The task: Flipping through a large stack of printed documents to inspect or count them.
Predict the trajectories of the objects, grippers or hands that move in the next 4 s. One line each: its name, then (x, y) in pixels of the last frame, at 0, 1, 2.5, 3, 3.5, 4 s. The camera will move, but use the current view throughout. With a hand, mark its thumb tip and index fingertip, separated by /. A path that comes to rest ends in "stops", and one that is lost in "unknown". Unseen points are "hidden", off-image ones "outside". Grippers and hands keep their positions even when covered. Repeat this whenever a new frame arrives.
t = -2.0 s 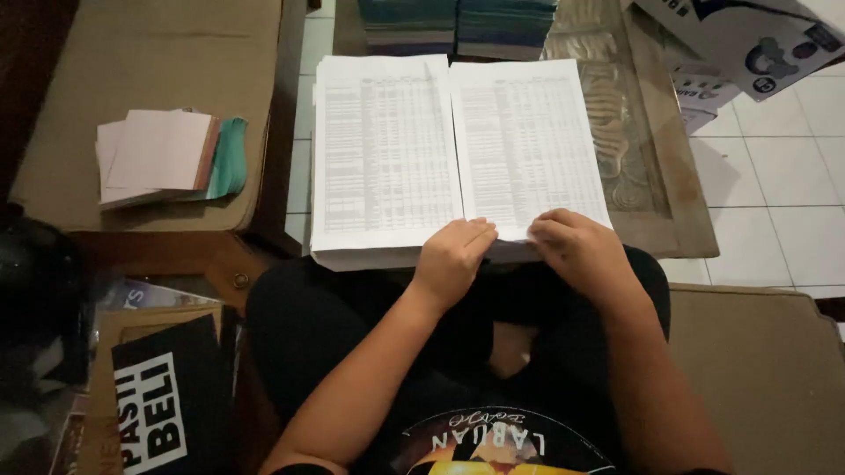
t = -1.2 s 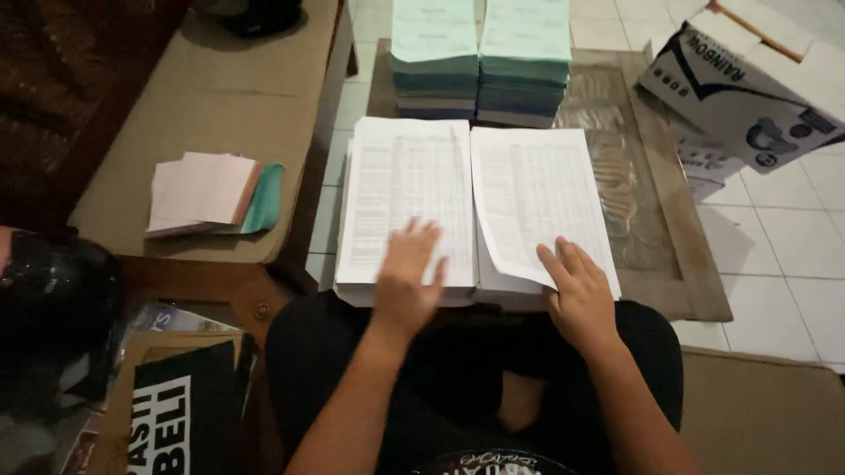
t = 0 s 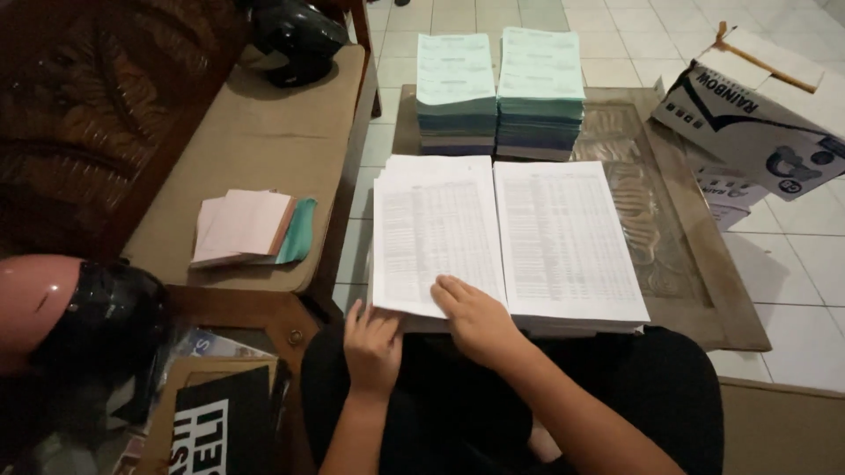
bundle of white printed sheets: (437, 245) (565, 238) (556, 225) (446, 222) (463, 230) (569, 200)
left hand: (392, 322)/(399, 324) (545, 327)/(527, 320) (439, 299)/(417, 265) (398, 318)/(398, 318) (442, 282)/(438, 263) (545, 323)/(533, 303)
right hand: (451, 314)/(434, 286) (582, 304)/(558, 276) (587, 286)/(575, 281) (460, 277)/(452, 273) (497, 265)/(498, 268) (590, 278)/(568, 265)

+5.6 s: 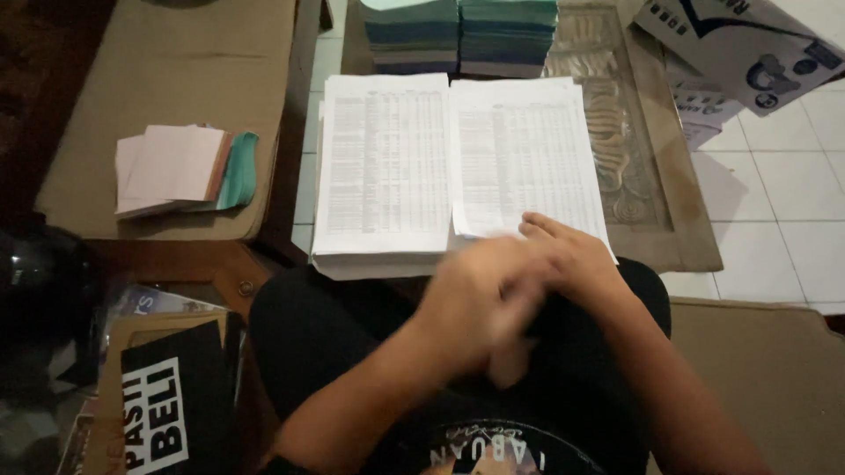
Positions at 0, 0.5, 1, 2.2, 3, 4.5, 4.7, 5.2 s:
bundle of white printed sheets: (526, 165) (523, 159) (518, 152) (382, 159) (381, 165) (525, 152) (514, 140) (382, 154)
right hand: (547, 249)/(521, 228) (547, 244)/(521, 227) (547, 239)/(525, 223) (398, 231)/(390, 234) (397, 235)/(384, 228) (555, 241)/(523, 211) (551, 208)/(534, 187) (396, 215)/(391, 219)

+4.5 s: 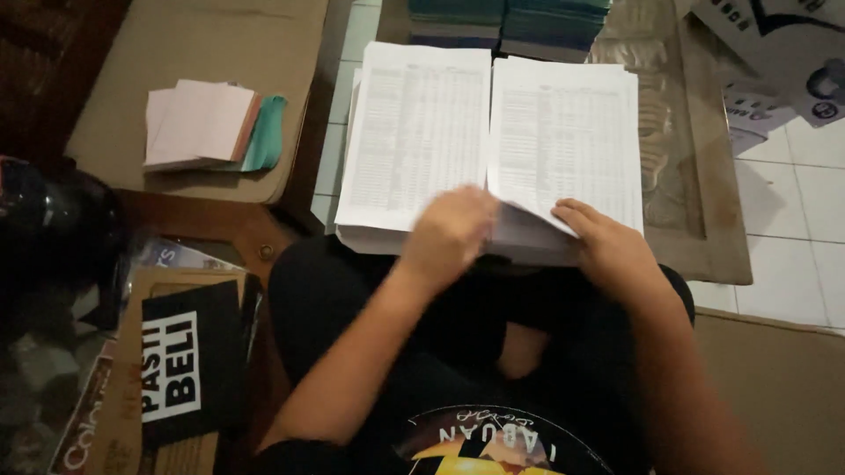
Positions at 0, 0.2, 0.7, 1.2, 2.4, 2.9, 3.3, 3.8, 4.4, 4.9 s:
bundle of white printed sheets: (565, 148) (557, 134) (416, 135) (414, 145) (561, 154) (554, 134) (415, 126) (414, 131) (552, 138) (562, 155)
left hand: (486, 222)/(492, 208) (404, 234)/(389, 198) (372, 243)/(368, 236) (362, 227)/(364, 231) (503, 246)/(505, 251) (430, 218)/(417, 203) (376, 228)/(372, 227) (379, 191)/(385, 179) (516, 251)/(516, 237) (512, 228)/(512, 238)
right hand: (585, 243)/(555, 209) (587, 209)/(572, 185) (424, 200)/(418, 204) (419, 218)/(410, 211) (581, 235)/(560, 217) (594, 205)/(579, 190) (429, 182)/(420, 182) (457, 196)/(445, 179) (597, 201)/(569, 185) (564, 250)/(554, 218)

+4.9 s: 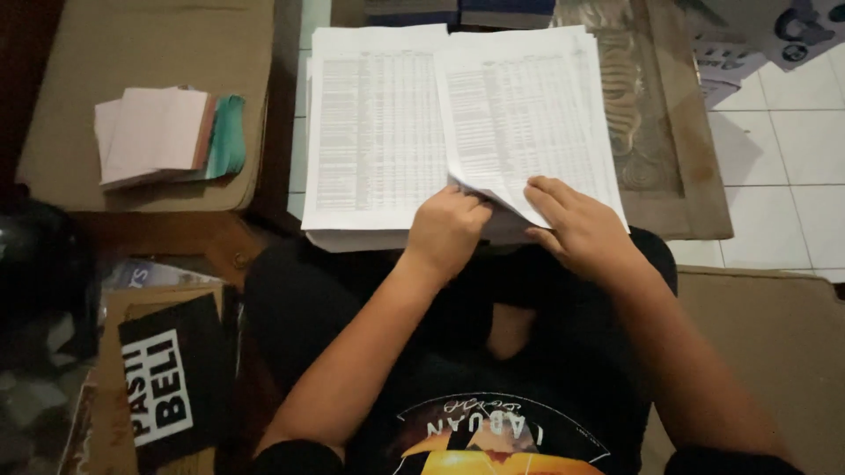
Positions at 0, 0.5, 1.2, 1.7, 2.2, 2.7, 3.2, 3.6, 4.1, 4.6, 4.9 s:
bundle of white printed sheets: (526, 125) (466, 65) (374, 131) (578, 50) (533, 123) (528, 121) (529, 125) (529, 123) (528, 116) (394, 88) (379, 124)
left hand: (482, 207)/(483, 218) (356, 222)/(341, 209) (327, 204)/(329, 199) (504, 227)/(499, 195) (481, 220)/(487, 228) (503, 244)/(491, 221) (484, 234)/(476, 227) (484, 232)/(472, 223) (460, 202)/(454, 195) (357, 228)/(352, 216) (343, 227)/(341, 224)
right hand: (538, 224)/(525, 192) (507, 133)/(497, 135) (377, 212)/(381, 195) (605, 97)/(590, 99) (572, 194)/(542, 186) (569, 201)/(544, 196) (569, 208)/(542, 197) (566, 205)/(539, 196) (571, 203)/(549, 189) (421, 149)/(407, 147) (387, 200)/(390, 203)

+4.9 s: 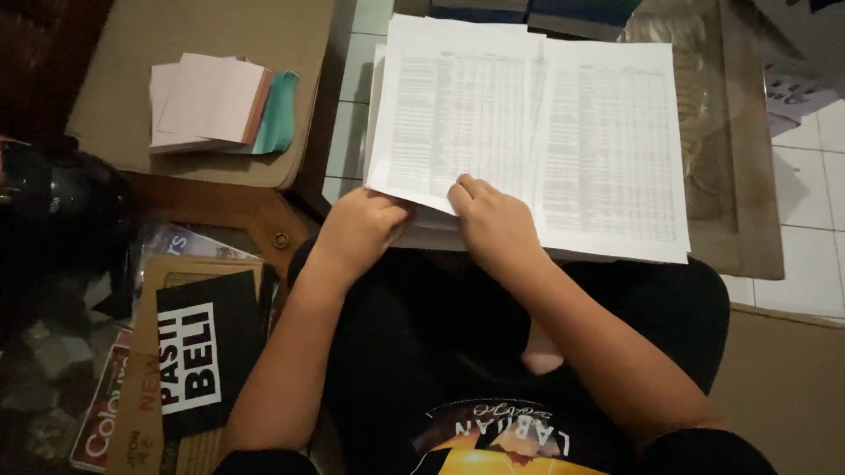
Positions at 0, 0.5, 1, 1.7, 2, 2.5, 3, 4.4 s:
bundle of white printed sheets: (459, 125) (608, 80) (613, 150) (568, 93) (458, 124) (450, 125) (440, 125) (615, 136)
left hand: (405, 225)/(403, 222) (540, 219)/(539, 213) (548, 238)/(545, 246) (431, 235)/(416, 202) (407, 245)/(398, 229) (399, 223)/(400, 232) (399, 232)/(400, 227) (548, 231)/(542, 238)
right hand: (458, 204)/(459, 207) (659, 116)/(640, 134) (631, 237)/(610, 217) (617, 161)/(598, 145) (474, 199)/(461, 196) (471, 210)/(457, 211) (465, 207)/(449, 206) (646, 222)/(617, 201)

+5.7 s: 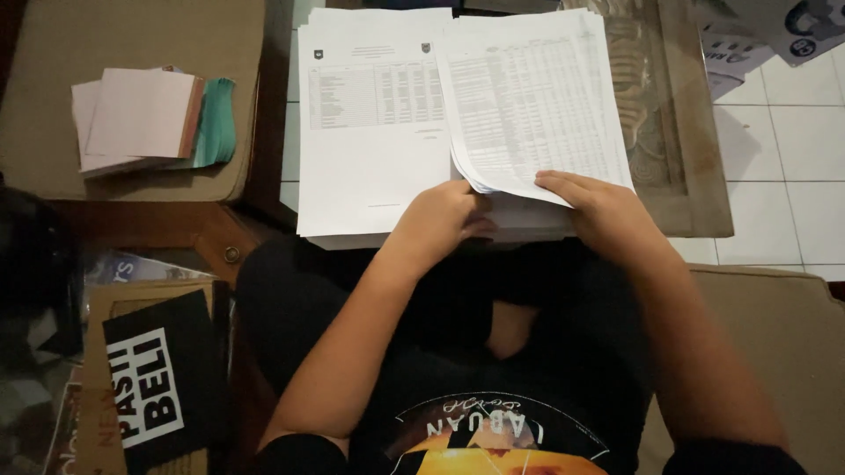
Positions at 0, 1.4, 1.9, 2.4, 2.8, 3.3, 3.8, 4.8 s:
bundle of white printed sheets: (531, 112) (535, 126) (545, 116) (539, 126) (520, 107) (372, 130) (466, 71) (539, 126)
left hand: (491, 230)/(487, 213) (486, 215)/(490, 187) (423, 222)/(414, 200) (470, 236)/(458, 216) (350, 241)/(336, 226) (312, 230)/(316, 230) (386, 180)/(396, 160) (493, 206)/(487, 212)
right hand: (573, 200)/(541, 182) (576, 217)/(539, 182) (566, 215)/(545, 184) (560, 200)/(538, 180) (562, 172)/(555, 172) (393, 207)/(382, 202) (500, 124)/(495, 135) (567, 221)/(540, 193)

